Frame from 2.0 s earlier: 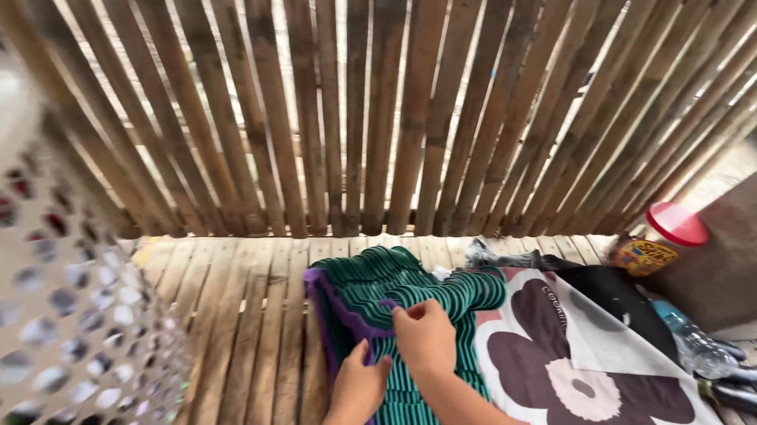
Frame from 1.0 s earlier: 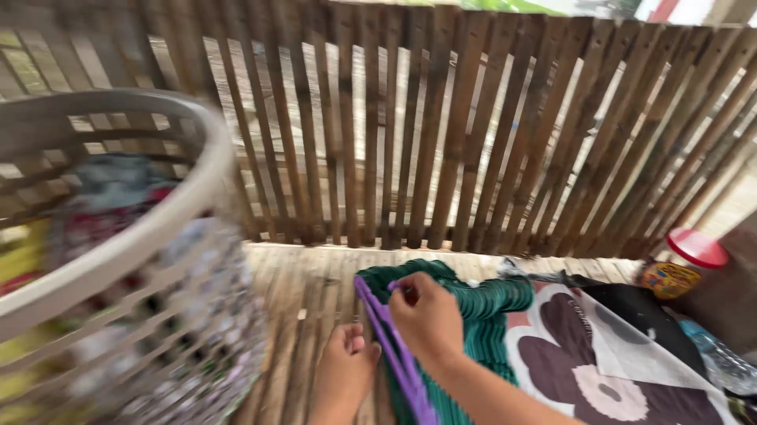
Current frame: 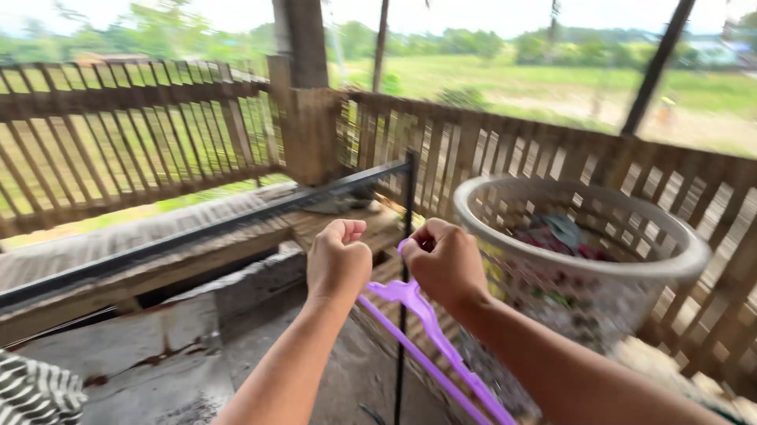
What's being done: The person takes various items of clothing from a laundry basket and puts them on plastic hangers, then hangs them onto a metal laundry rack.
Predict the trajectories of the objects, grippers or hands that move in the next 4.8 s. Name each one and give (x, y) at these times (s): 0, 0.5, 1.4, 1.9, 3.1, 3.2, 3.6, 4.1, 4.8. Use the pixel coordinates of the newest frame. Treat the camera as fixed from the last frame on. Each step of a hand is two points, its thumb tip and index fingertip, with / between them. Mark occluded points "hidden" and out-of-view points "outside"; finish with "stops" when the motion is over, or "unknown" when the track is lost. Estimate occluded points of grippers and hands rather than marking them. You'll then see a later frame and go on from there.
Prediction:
purple plastic hanger: (426, 325) (346, 239) (359, 238) stops
white jersey with black and green trim: (552, 319) (552, 319) (552, 319) (552, 319) (567, 214) (565, 210) (556, 186) (564, 178) (602, 139)
left hand: (352, 246)/(359, 228) (302, 206)/(288, 178) (358, 162)/(357, 155) (527, 183)/(525, 182) (541, 228)/(530, 231) (526, 219)/(523, 224) (539, 191)/(529, 185) (513, 198)/(521, 190) (562, 213)/(557, 202)
right hand: (409, 242)/(416, 247) (323, 174)/(329, 176) (416, 161)/(410, 164) (561, 195)/(554, 197) (541, 178)/(538, 180) (543, 172)/(537, 171) (535, 196)/(531, 203) (532, 188)/(530, 182) (591, 88)/(580, 101)

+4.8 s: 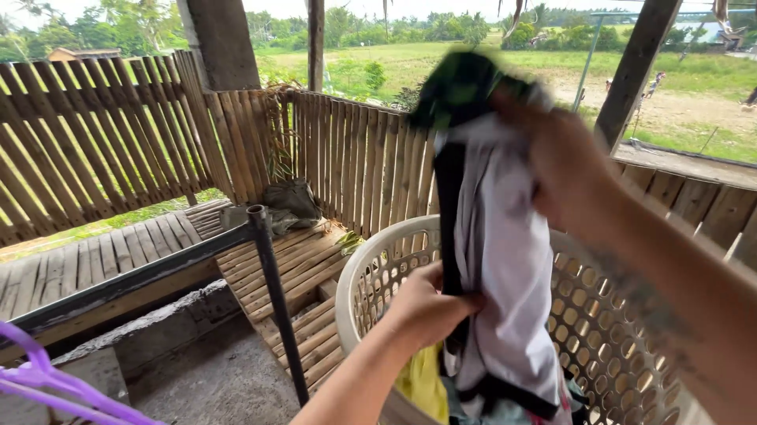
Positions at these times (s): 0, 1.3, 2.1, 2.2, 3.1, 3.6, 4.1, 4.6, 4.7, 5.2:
purple plastic hanger: (47, 380) (47, 380) (47, 380) (47, 380) (47, 380) (47, 380) (47, 380) (47, 380) (47, 380) (31, 398)
white jersey with black and green trim: (497, 236) outside hidden hidden hidden hidden hidden hidden outside hidden
left hand: (480, 302)/(477, 277) (100, 330)/(124, 276) outside outside outside outside outside outside outside outside
right hand: (511, 102)/(496, 124) (237, 288)/(212, 290) outside outside outside outside outside (31, 411)/(22, 387) (55, 420)/(50, 406) (73, 388)/(116, 357)

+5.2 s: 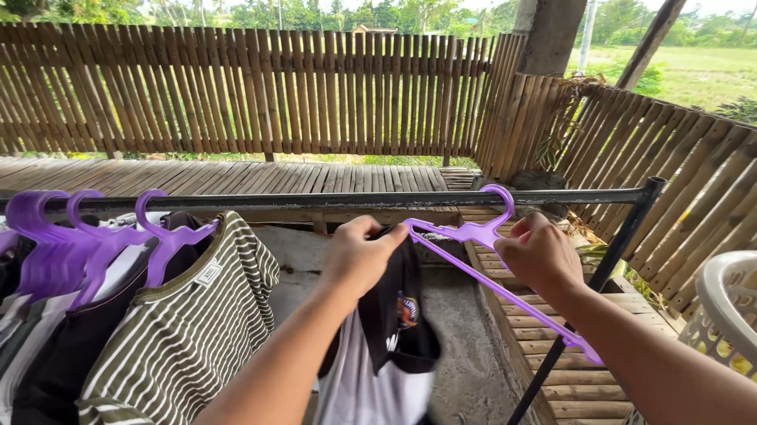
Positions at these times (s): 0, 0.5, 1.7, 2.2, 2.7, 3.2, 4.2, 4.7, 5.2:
purple plastic hanger: (487, 238) (474, 219) hidden (381, 248) (429, 267) (370, 263) (224, 268) (215, 261) (214, 271)
white jersey with black and green trim: (381, 348) (375, 337) (383, 313) (394, 350) (416, 365) (428, 361) (287, 346) (270, 363) (258, 308)
left hand: (404, 227)/(387, 243) (410, 220)/(384, 226) (386, 98)/(390, 117) (252, 215)/(254, 202) (323, 247)/(324, 237) (380, 236)/(394, 246) (236, 227)/(247, 201) (243, 225)/(238, 210) (434, 207)/(436, 188)
right hand: (502, 244)/(518, 240) (476, 230)/(474, 235) (511, 167)/(505, 191) (485, 246)/(468, 262) (481, 266)/(476, 283) (410, 248)/(389, 260) (248, 238)/(242, 235) (251, 248)/(244, 252) (433, 219)/(425, 233)

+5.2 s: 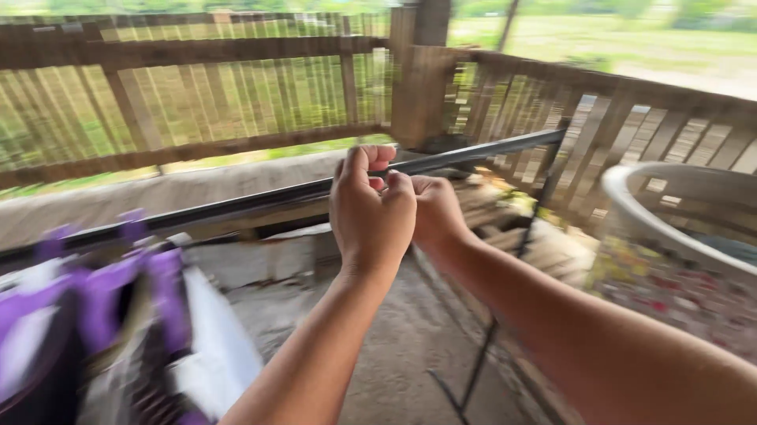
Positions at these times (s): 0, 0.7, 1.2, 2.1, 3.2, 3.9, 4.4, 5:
green plastic hanger: hidden hidden hidden outside (460, 236) (578, 161) stops
light blue-grey garment: hidden (725, 261) (725, 261) (725, 261) (725, 261) (725, 261) (725, 261) (710, 282)
left hand: (390, 171)/(388, 153) outside outside outside (423, 177)/(414, 134) (456, 144)/(440, 112) (693, 181)/(676, 171) (653, 222)/(643, 211)
right hand: (385, 186)/(379, 201) outside outside outside (452, 173)/(444, 163) (489, 147)/(481, 139) (688, 221)/(688, 223) (704, 272)/(718, 254)

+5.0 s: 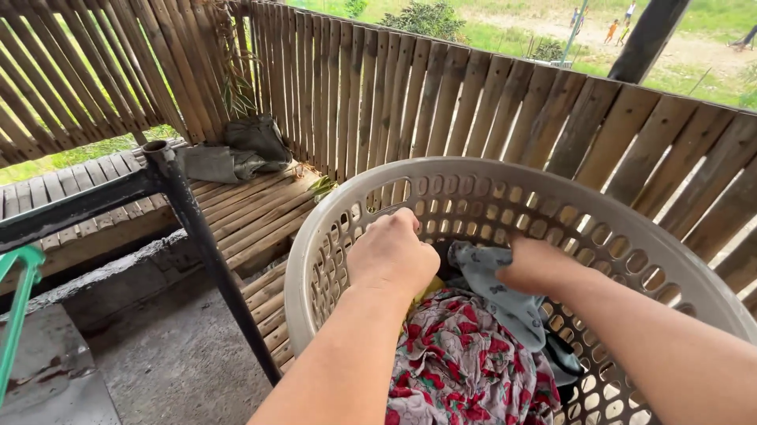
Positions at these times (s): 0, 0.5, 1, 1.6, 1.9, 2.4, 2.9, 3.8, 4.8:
light blue-grey garment: (503, 289) (499, 294) (461, 246) (427, 258) (475, 315) (481, 319) (510, 328) (496, 395) hidden
dark grey shorts: (561, 360) (561, 360) (561, 360) (561, 360) hidden hidden hidden (567, 290) hidden
left hand: (417, 246)/(412, 226) (415, 251)/(415, 227) (428, 225)/(414, 210) (400, 187)/(351, 151) (409, 228)/(387, 182) (429, 239)/(410, 191) (454, 237)/(427, 202) (590, 184)/(542, 181) unknown
right hand: (500, 273)/(513, 243) (507, 287)/(496, 290) (475, 186)/(459, 174) (409, 292)/(398, 300) (474, 275)/(470, 273) (489, 341)/(499, 334) (482, 317)/(484, 306) (525, 89)/(513, 107) unknown

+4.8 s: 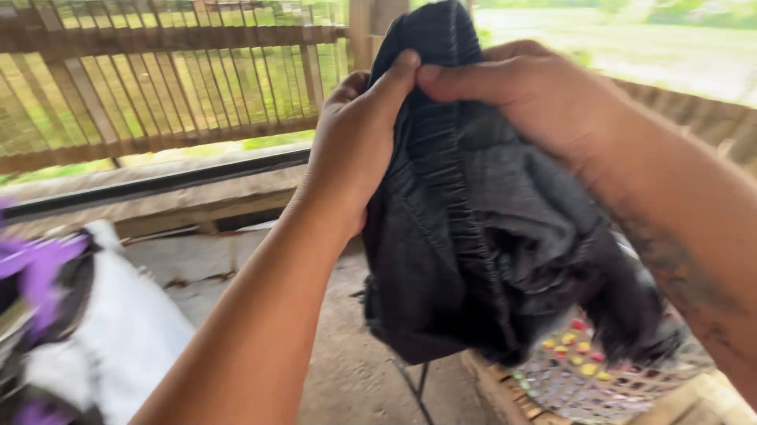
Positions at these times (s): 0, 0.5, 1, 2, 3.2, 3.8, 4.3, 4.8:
dark grey shorts: (491, 213) (219, 316) (313, 336) (265, 327) (309, 324) (229, 347) (343, 337) (249, 338)
left hand: (405, 57)/(412, 85) (257, 296)/(166, 219) (283, 278)/(281, 258) (183, 246)/(224, 256) (233, 346)/(214, 345) (37, 369)/(28, 332) (307, 279)/(282, 221) (169, 144)/(157, 137)
right hand: (435, 74)/(422, 100) (218, 211)/(228, 217) (243, 225)/(262, 251) (281, 276)/(237, 315) (322, 171)/(297, 169) (372, 192)/(362, 191) (301, 247)/(273, 217) (340, 319)/(352, 309)

